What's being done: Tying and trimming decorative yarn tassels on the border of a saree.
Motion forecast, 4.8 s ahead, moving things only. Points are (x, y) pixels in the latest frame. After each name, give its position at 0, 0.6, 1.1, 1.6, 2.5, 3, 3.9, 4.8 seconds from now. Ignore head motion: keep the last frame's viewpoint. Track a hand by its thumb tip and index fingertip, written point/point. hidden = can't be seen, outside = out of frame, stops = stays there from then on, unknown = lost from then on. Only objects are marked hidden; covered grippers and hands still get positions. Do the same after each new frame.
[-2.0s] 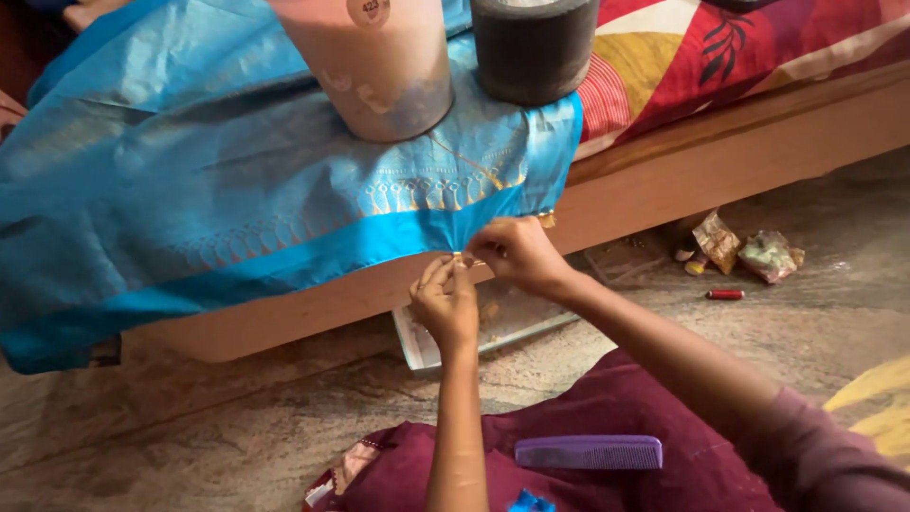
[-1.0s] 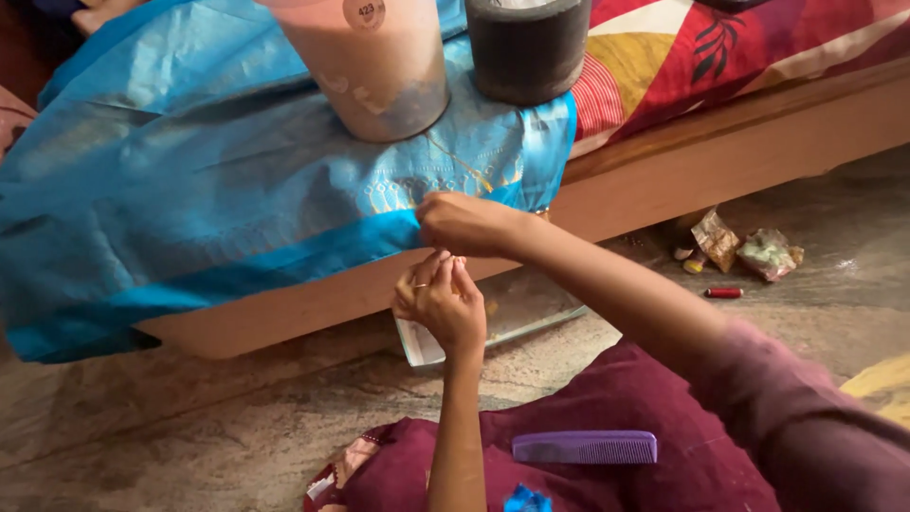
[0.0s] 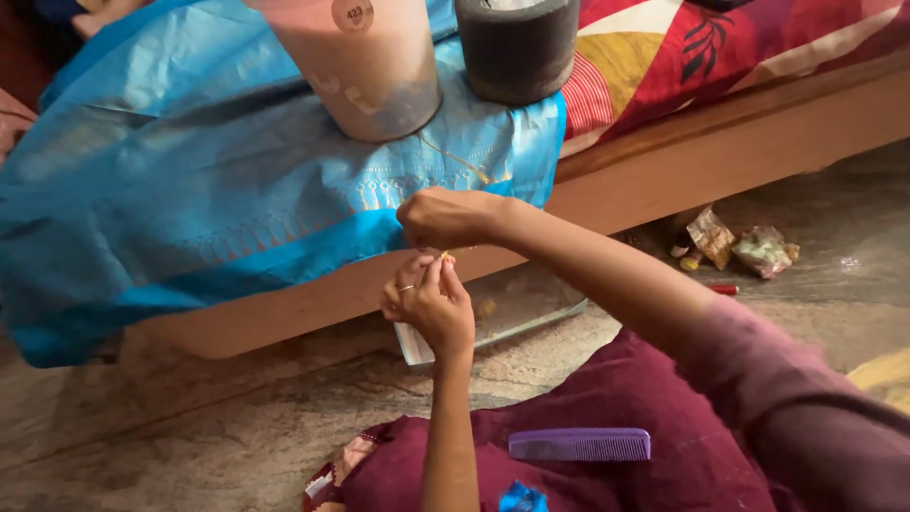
yellow yarn bundle with needle: (472, 305) (468, 304) (472, 302) (476, 299) (472, 296) (481, 288) hidden (477, 284)
left hand: (447, 261)/(446, 258) (451, 263)/(461, 260) (461, 259)/(452, 258) (455, 261)/(459, 265) (459, 256)/(456, 258) (453, 247)/(452, 243) (450, 246)/(446, 244) (431, 236)/(432, 242)
right hand: (428, 246)/(432, 238) (461, 270)/(458, 259) (466, 267)/(455, 258) (469, 237)/(473, 238) (465, 245)/(460, 249) (473, 239)/(472, 241) (463, 249)/(461, 239) (474, 243)/(472, 243)

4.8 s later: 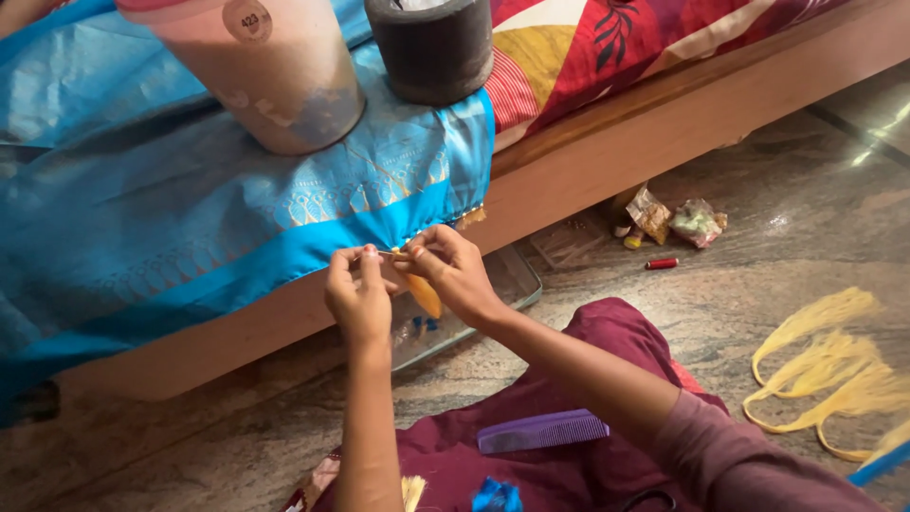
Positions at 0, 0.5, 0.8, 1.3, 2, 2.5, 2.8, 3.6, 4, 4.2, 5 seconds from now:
left hand: (372, 248)/(374, 254) (388, 245)/(392, 245) (395, 251)/(393, 247) (384, 248)/(378, 247) (398, 252)/(390, 252) (387, 253)/(386, 252) (385, 251)/(389, 247) (391, 250)/(394, 249) (380, 249)/(381, 258) (373, 241)/(397, 242) (391, 239)/(402, 270)
right hand: (415, 251)/(414, 251) (414, 253)/(416, 251) (404, 243)/(407, 238) (397, 251)/(395, 240) (404, 251)/(396, 242) (404, 253)/(406, 244) (401, 265)/(395, 243) (410, 255)/(410, 251) (422, 227)/(423, 231) (425, 220)/(422, 222) (414, 240)/(416, 242)

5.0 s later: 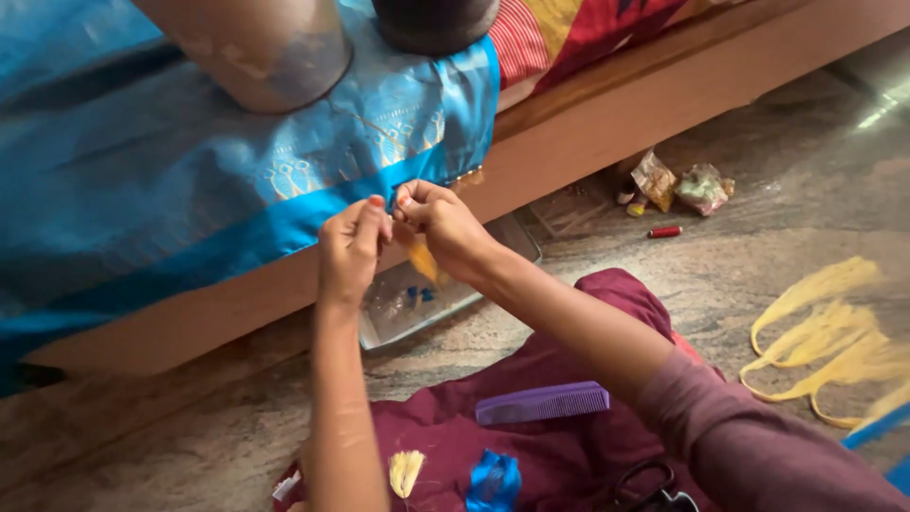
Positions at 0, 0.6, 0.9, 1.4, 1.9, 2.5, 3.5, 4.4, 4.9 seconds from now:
yellow yarn bundle with needle: (421, 256) (398, 234) (411, 249) (409, 237) (398, 241) (393, 236) stops
black-handled scissors: (648, 492) (648, 492) (621, 490) (617, 486) (611, 443) (535, 267) (534, 242) (522, 247) (533, 244)
left hand: (373, 199)/(385, 233) (378, 227)/(356, 205) (385, 206)/(366, 224) (386, 198)/(363, 212) (356, 196)/(357, 204) (338, 205)/(342, 205) (336, 213)/(340, 215) stops
right hand: (398, 202)/(400, 204) (545, 476)/(554, 460) outside/(600, 479) (636, 488)/(627, 478) (607, 462)/(595, 432) (506, 302)/(512, 309) (527, 268)/(543, 275) (520, 269)/(538, 281) (524, 273)/(531, 284)

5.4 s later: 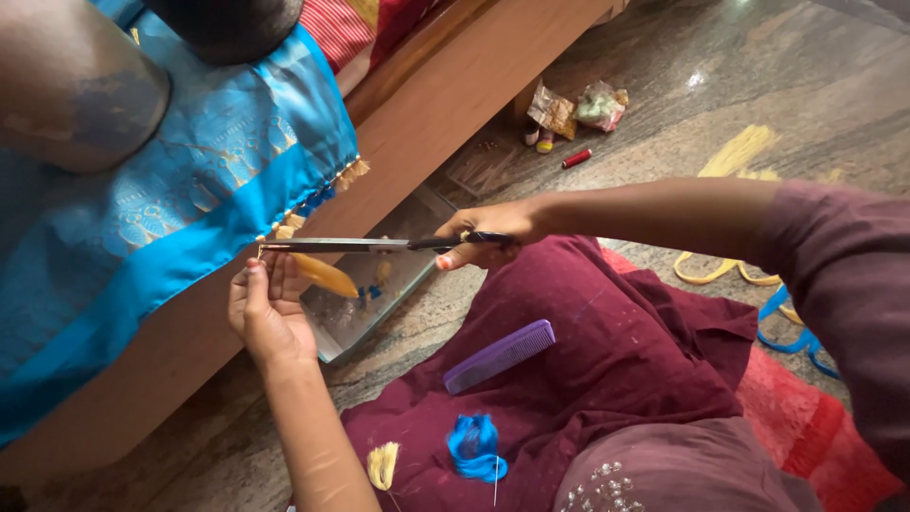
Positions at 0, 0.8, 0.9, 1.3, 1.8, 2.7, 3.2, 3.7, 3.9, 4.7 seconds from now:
yellow yarn bundle with needle: (321, 273) (322, 270) (324, 270) (324, 261) (317, 257) (321, 280) (311, 259) (324, 289) (326, 296) (321, 289)
black-handled scissors: (394, 245) (383, 243) (382, 242) (392, 236) (427, 214) (401, 180) (407, 183) (402, 184) (400, 182) (366, 194)
left hand: (251, 262)/(259, 263) (258, 263)/(262, 264) (259, 264)/(262, 266) (266, 260)/(264, 262) (270, 233)/(270, 226) (285, 243)/(305, 242) (268, 240)/(266, 225) (282, 233)/(297, 230) (285, 241)/(300, 236) (286, 250)/(301, 242)
right hand: (440, 267)/(452, 273) (428, 267)/(451, 267) (429, 268)/(451, 267) (434, 262)/(465, 258) (469, 243)/(492, 233) (455, 212)/(471, 165) (466, 217)/(482, 168) (462, 218)/(482, 170) (461, 215)/(476, 168) (421, 219)/(439, 173)

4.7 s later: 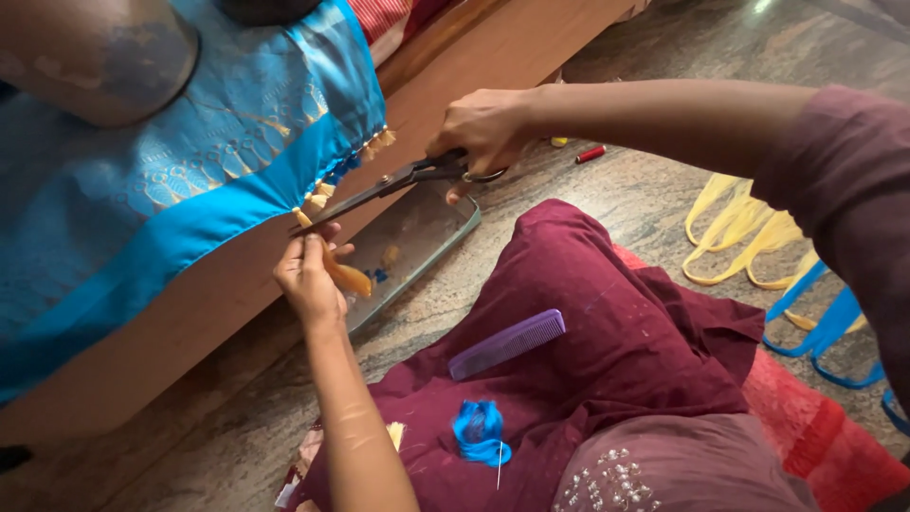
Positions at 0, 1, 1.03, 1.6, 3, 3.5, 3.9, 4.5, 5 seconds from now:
yellow yarn bundle with needle: (344, 274) (343, 274) (343, 274) (347, 274) (364, 270) (387, 267) (422, 284) (522, 284) (523, 285)
black-handled scissors: (401, 179) (402, 178) (402, 177) (403, 184) (605, 419) stops
left hand: (311, 232)/(327, 226) (313, 234)/(325, 224) (313, 234)/(325, 224) (314, 231)/(328, 222) (325, 243)/(340, 238) (339, 237)/(352, 232) (325, 250)/(334, 246) (324, 309)/(321, 309) (328, 288)/(322, 299)
right hand: (455, 208)/(474, 162) (460, 210)/(479, 158) (460, 211)/(479, 159) (463, 212)/(476, 164) (429, 301)/(406, 238) (423, 312)/(406, 276) (493, 297)/(497, 301) (578, 292)/(572, 300) (566, 296)/(572, 301)

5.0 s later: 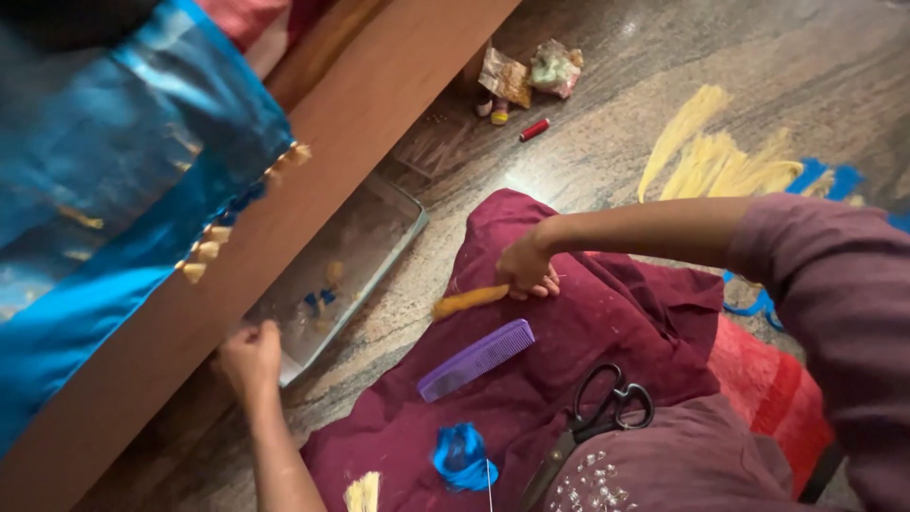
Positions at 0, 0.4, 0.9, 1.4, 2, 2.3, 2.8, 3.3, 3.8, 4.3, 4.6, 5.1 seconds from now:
yellow yarn bundle with needle: (472, 299) (458, 331) stops
left hand: (271, 322)/(266, 333) (184, 264)/(163, 239) (200, 265)/(220, 255) (242, 267)/(246, 265) (233, 265)/(234, 267) (209, 268)/(217, 255) (250, 249)/(256, 246) (176, 283)/(217, 235) (249, 236)/(255, 229) (272, 228)/(269, 225) (273, 226)/(271, 222) (247, 240)/(257, 212)
right hand: (523, 295)/(529, 299) (496, 288)/(484, 291) (298, 248)/(292, 251) (281, 195)/(277, 199) (280, 193)/(275, 196) (282, 189)/(277, 193) (286, 189)/(280, 190) (310, 158)/(307, 156) (325, 139)/(326, 143) (329, 142)/(327, 148) (327, 145)/(328, 153) (331, 137)/(326, 144)

